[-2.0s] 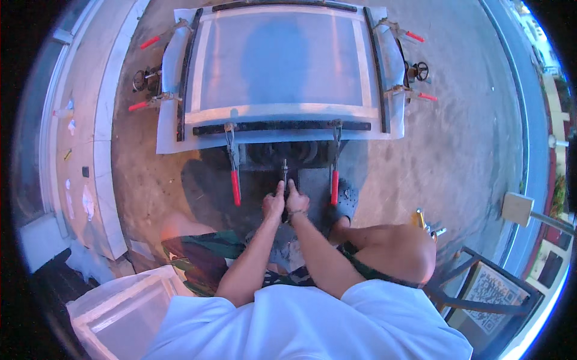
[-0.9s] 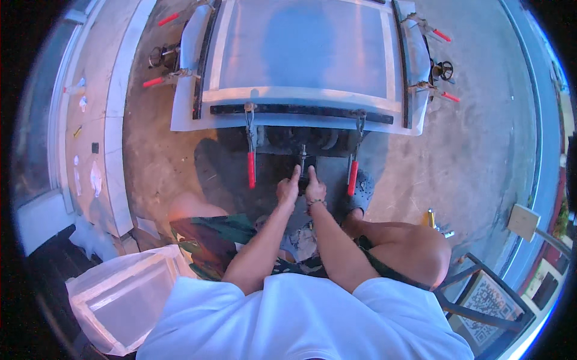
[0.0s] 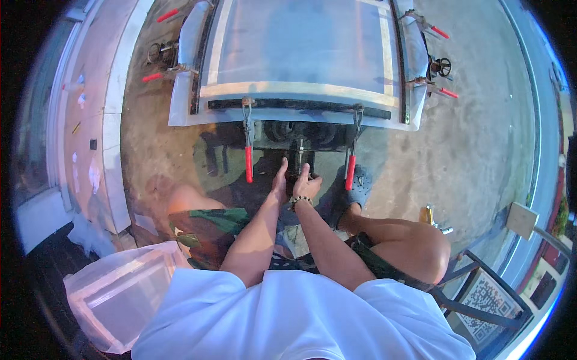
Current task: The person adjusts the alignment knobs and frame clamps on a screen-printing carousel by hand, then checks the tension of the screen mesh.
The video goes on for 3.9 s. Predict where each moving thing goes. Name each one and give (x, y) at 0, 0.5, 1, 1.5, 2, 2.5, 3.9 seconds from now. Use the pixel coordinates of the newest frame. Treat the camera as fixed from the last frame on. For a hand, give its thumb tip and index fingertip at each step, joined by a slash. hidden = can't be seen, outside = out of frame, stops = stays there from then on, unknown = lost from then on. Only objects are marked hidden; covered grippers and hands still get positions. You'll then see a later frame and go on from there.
left hand: (287, 159)/(300, 171) (289, 158)/(297, 171) (292, 161)/(296, 173) (294, 161)/(292, 174) (294, 161)/(288, 175) (298, 162)/(291, 174) (294, 163)/(297, 173)

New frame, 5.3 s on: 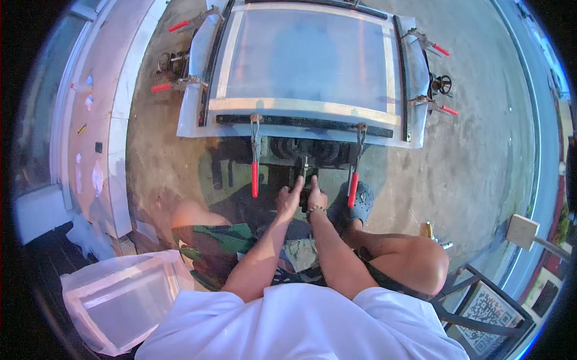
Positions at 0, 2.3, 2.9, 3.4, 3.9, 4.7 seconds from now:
left hand: (295, 181)/(286, 190) (280, 176)/(290, 188) (290, 177)/(290, 190) (279, 178)/(289, 189) (290, 177)/(295, 188) (292, 178)/(287, 191)

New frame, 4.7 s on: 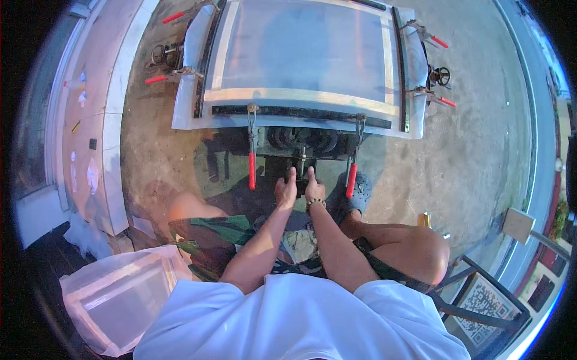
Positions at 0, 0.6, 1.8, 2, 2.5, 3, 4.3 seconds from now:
left hand: (294, 167)/(289, 180) (293, 165)/(301, 177) (292, 165)/(297, 176) (291, 165)/(293, 181) (292, 169)/(290, 182) (297, 167)/(299, 179) (296, 171)/(289, 184)

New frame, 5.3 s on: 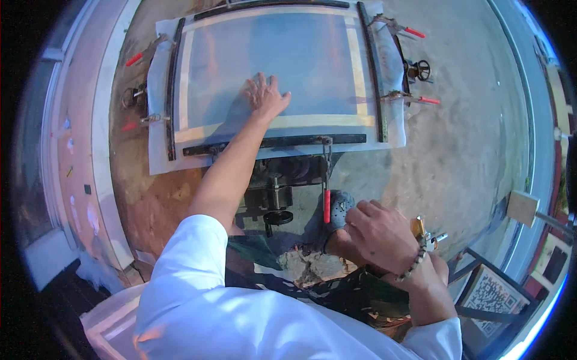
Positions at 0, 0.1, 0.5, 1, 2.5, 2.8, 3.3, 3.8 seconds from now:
left hand: (289, 92)/(276, 74) (309, 91)/(300, 72) (332, 94)/(329, 75) (274, 80)/(265, 67) unknown
right hand: (353, 231)/(357, 227) (353, 238)/(350, 230) (365, 261)/(355, 252) (344, 209)/(337, 202) (263, 305)/(261, 302) (256, 263)/(261, 259) (51, 71)/(59, 90) (79, 141)/(81, 138)

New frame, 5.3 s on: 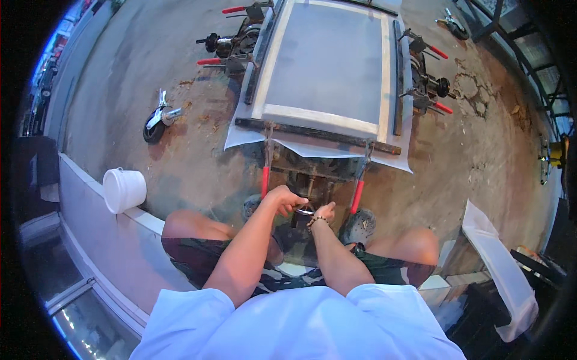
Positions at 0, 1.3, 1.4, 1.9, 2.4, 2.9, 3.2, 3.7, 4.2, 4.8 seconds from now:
left hand: (305, 204)/(287, 207) (281, 191)/(280, 204) (286, 195)/(282, 206) (289, 192)/(289, 205) (290, 189)/(290, 201) (291, 186)/(289, 199) (296, 189)/(292, 198) (293, 190)/(288, 200) (305, 195)/(296, 203) (316, 203)/(302, 189)
right hand: (328, 202)/(319, 209) (319, 199)/(320, 204) (318, 200)/(321, 206) (322, 194)/(319, 202) (305, 191)/(318, 201) (304, 192)/(317, 199) (306, 190)/(318, 196) (305, 190)/(316, 194) (311, 191)/(315, 197) (321, 191)/(317, 197)

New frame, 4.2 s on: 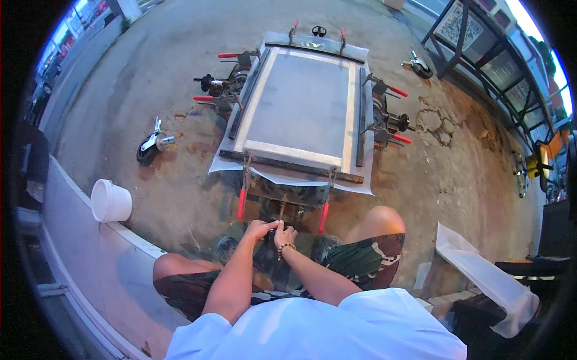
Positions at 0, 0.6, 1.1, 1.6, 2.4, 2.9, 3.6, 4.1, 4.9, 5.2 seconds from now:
left hand: (278, 222)/(270, 230) (289, 230)/(276, 218) (290, 229)/(274, 223) (287, 231)/(273, 230) (284, 229)/(272, 227) (288, 231)/(268, 226) (284, 225)/(276, 231) (281, 224)/(277, 227) (279, 225)/(276, 229) (286, 228)/(269, 224)
right hand: (284, 219)/(289, 227) (294, 221)/(291, 228) (295, 224)/(278, 228) (294, 225)/(282, 230) (292, 227)/(283, 231) (291, 228)/(283, 231) (291, 221)/(284, 233) (289, 220)/(288, 230) (290, 223)/(283, 232) (298, 226)/(283, 231)

